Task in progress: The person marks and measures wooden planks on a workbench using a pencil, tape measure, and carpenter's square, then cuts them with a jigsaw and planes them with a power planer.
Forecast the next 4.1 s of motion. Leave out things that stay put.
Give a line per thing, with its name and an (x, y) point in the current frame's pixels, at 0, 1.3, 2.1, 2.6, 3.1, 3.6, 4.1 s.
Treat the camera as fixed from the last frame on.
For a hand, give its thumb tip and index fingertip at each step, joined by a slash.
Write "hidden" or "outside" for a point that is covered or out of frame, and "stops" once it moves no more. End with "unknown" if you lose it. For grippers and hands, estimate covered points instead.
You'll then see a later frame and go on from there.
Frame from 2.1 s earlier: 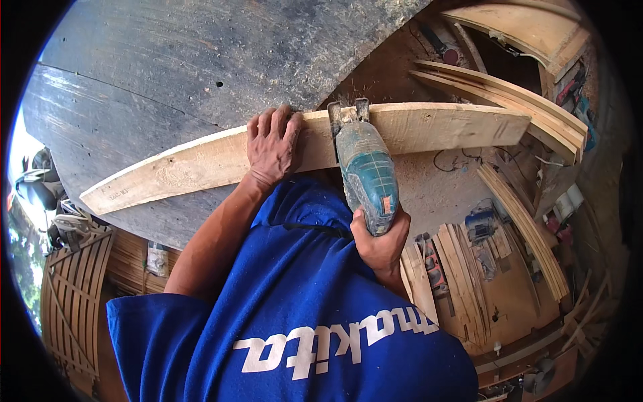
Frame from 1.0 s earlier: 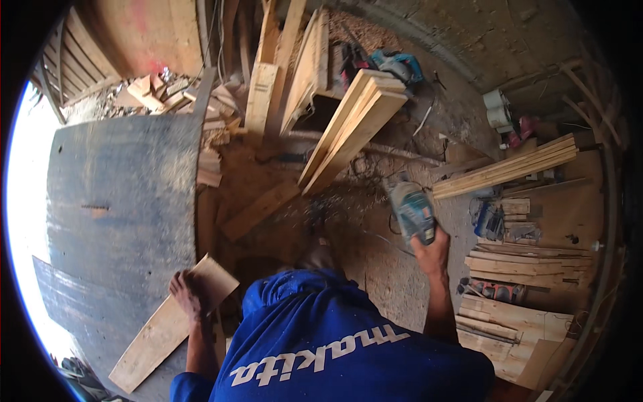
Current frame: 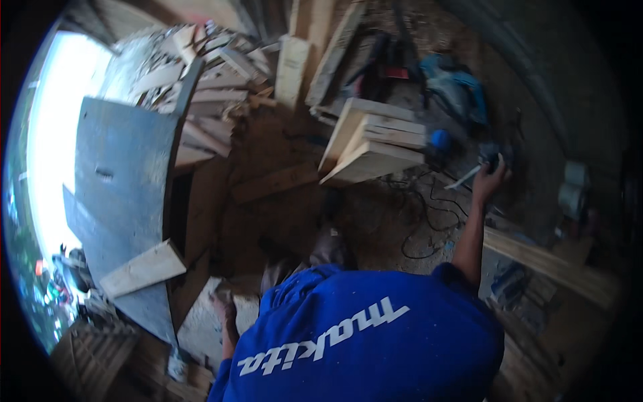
teal jigsaw: (491, 156) hidden (500, 173) stops
short plank offcut: (275, 183) (270, 195) (163, 147) (152, 144) stops
blue tape measure: (439, 141) (331, 238) (321, 230) (208, 209) (260, 221) (250, 165) (264, 171)
left hand: (231, 293)/(216, 288) (275, 191)/(275, 189) (139, 146)/(141, 159) (212, 208)/(219, 197) (116, 141)/(121, 138) (129, 130)/(134, 134) (134, 127)/(137, 128)
right hand: (486, 158)/(500, 152) (329, 237)/(333, 233) (315, 229)/(316, 219) (201, 210)/(194, 179) (297, 204)/(301, 200) (246, 164)/(254, 160) (261, 168)/(269, 165)

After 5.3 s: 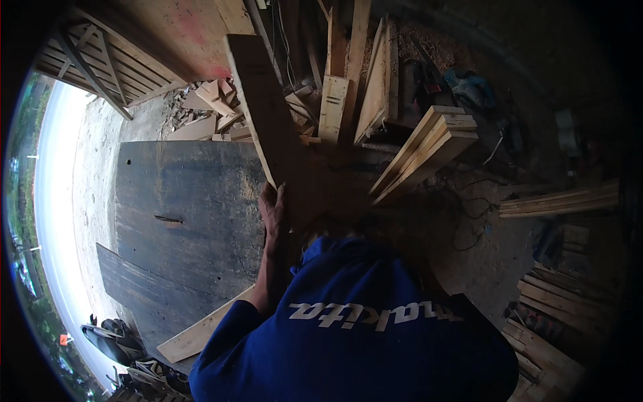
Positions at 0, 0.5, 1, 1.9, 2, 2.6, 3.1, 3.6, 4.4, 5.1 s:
long plank with brown knot: (206, 330) (206, 330) (206, 330) (206, 330) (206, 330) (242, 362) (225, 369) (236, 376) (236, 376) (228, 370)
short plank offcut: (273, 131) (337, 153) (335, 115) (345, 125) stops
long plank with dark stamp: (432, 164) (432, 164) (432, 164) (432, 164) (432, 164) (432, 164) (432, 164) (415, 167) (360, 286) (258, 285)
left hand: (286, 183)/(283, 178) (332, 156)/(331, 146) (329, 110)/(328, 115) (359, 239)/(356, 237) (358, 249)/(357, 246) (272, 287)/(274, 283) (273, 365)/(272, 365) (337, 357)/(336, 358) (388, 345)/(381, 345) (276, 346)/(260, 364)
right hand: (400, 246)/(404, 246) (416, 241)/(416, 243) (424, 256)/(425, 253) (464, 102)/(466, 100) (472, 103)/(472, 100) (444, 207)/(441, 202) (444, 207)/(444, 196) (450, 135)/(458, 119) (479, 305)/(488, 264) (355, 304)/(363, 290)

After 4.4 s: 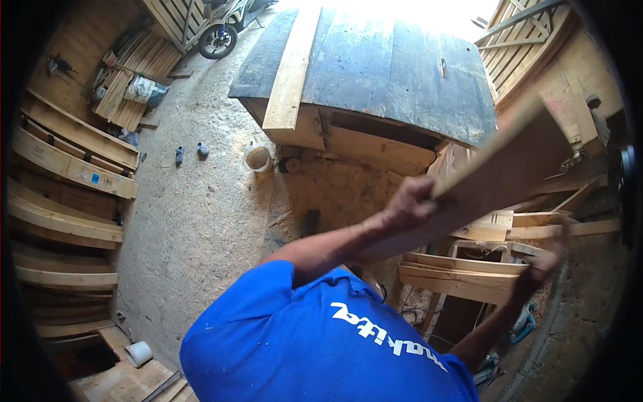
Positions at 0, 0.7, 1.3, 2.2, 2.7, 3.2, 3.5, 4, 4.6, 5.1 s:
long plank with brown knot: (293, 65) (299, 63) (273, 69) (306, 67) (303, 66) (299, 65) (303, 61) (303, 61) (301, 61) (312, 71)
long plank with dark stamp: (462, 196) (372, 122) (346, 89) (342, 83) (341, 83) (357, 85) (367, 92) (354, 79) (336, 74) (342, 78)
left hand: (445, 205)/(449, 197) (332, 119)/(305, 97) (264, 118)/(253, 110) (289, 121)/(282, 113) (301, 159)/(310, 129) (303, 153)/(302, 123) (302, 144)/(299, 119) (292, 124)/(280, 110) (292, 123)/(282, 108) (287, 130)/(281, 121)
right hand: (526, 268)/(559, 245) (383, 208)/(386, 220) (348, 140)/(355, 151) (337, 125)/(346, 135) (336, 131)/(340, 145) (344, 133)/(321, 133) (364, 167)/(356, 164) (346, 135)/(358, 142) (330, 126)/(340, 131) (339, 135)/(351, 135)

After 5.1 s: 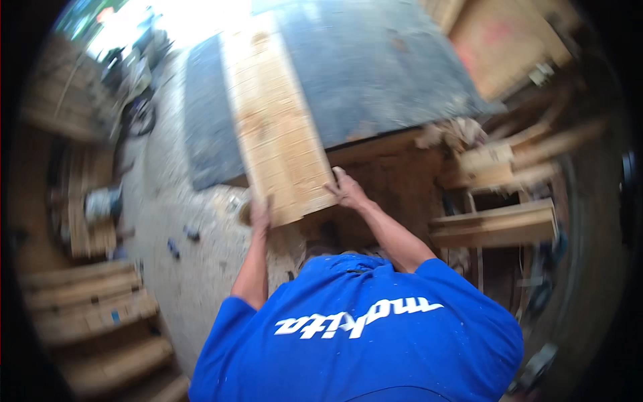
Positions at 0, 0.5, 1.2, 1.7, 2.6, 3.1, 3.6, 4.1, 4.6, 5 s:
long plank with reddish streak: (494, 234) (510, 230) (544, 238) (545, 192) (401, 157) (333, 105) (314, 103) (317, 108) stops
left hand: (264, 199)/(250, 191) (284, 264)/(276, 262) (446, 239)/(442, 222) (514, 183)/(516, 177) (339, 134)/(352, 126) (346, 198)/(324, 165) (333, 212)/(327, 179) (343, 222)/(329, 196) (390, 234)/(390, 225) (418, 236)/(415, 229)
right hand: (326, 183)/(335, 172) (526, 223)/(541, 217) (535, 228)/(542, 224) (577, 241)/(582, 221) (476, 251)/(484, 229) (372, 173)/(375, 177) (348, 162)/(352, 167) (431, 174)/(442, 162) (532, 227)/(544, 218) (523, 224)/(531, 225)

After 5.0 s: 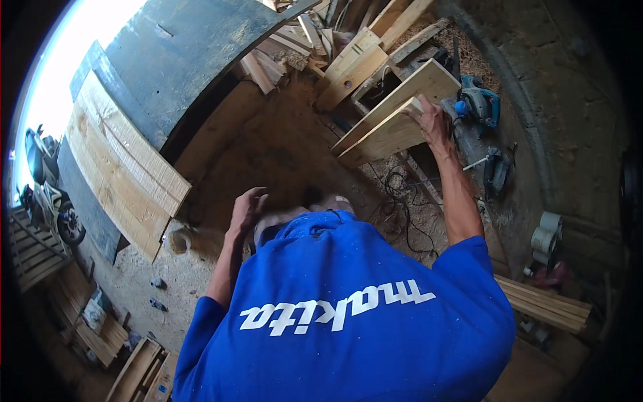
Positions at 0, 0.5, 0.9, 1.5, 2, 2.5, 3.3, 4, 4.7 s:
long plank with reddish streak: (128, 149) (128, 149) (128, 149) (128, 149) (128, 149) (128, 149) (131, 140) (133, 133) (134, 132)
long plank with saw ridges: (387, 138) (361, 42) (208, 125) (190, 107) (161, 105) (161, 105) (135, 131) (119, 205) (118, 203)
left hand: (265, 197)/(263, 189) (319, 116)/(317, 103) (139, 103)/(150, 90) (141, 135)/(154, 125) (196, 189)/(174, 166) (204, 186)/(179, 165) (145, 180)/(146, 183) (131, 253)/(131, 252) (129, 251)/(130, 249)

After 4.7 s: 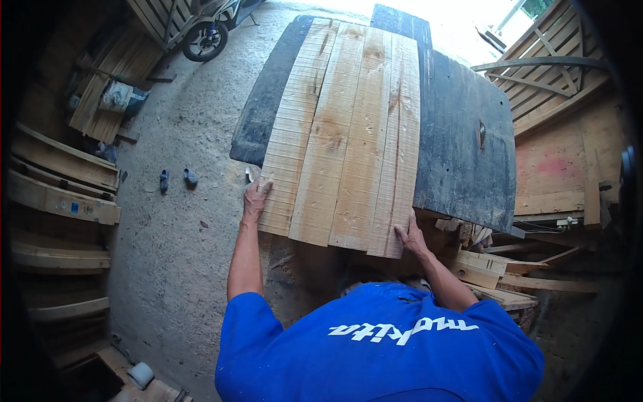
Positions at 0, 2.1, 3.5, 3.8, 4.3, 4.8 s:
long plank with saw ridges: (292, 127) (220, 222) (299, 121) (312, 124) (370, 132) (483, 262)
left hand: (271, 183)/(266, 176) (208, 229)/(223, 213) (265, 188)/(258, 199) (259, 191)/(257, 196) (285, 209)/(269, 200) (447, 296)/(448, 288)
right hand: (396, 227)/(411, 207) (294, 205)/(299, 206) (447, 230)/(454, 217) (498, 286)/(508, 279) (501, 341)/(513, 338) (507, 329)/(507, 330)

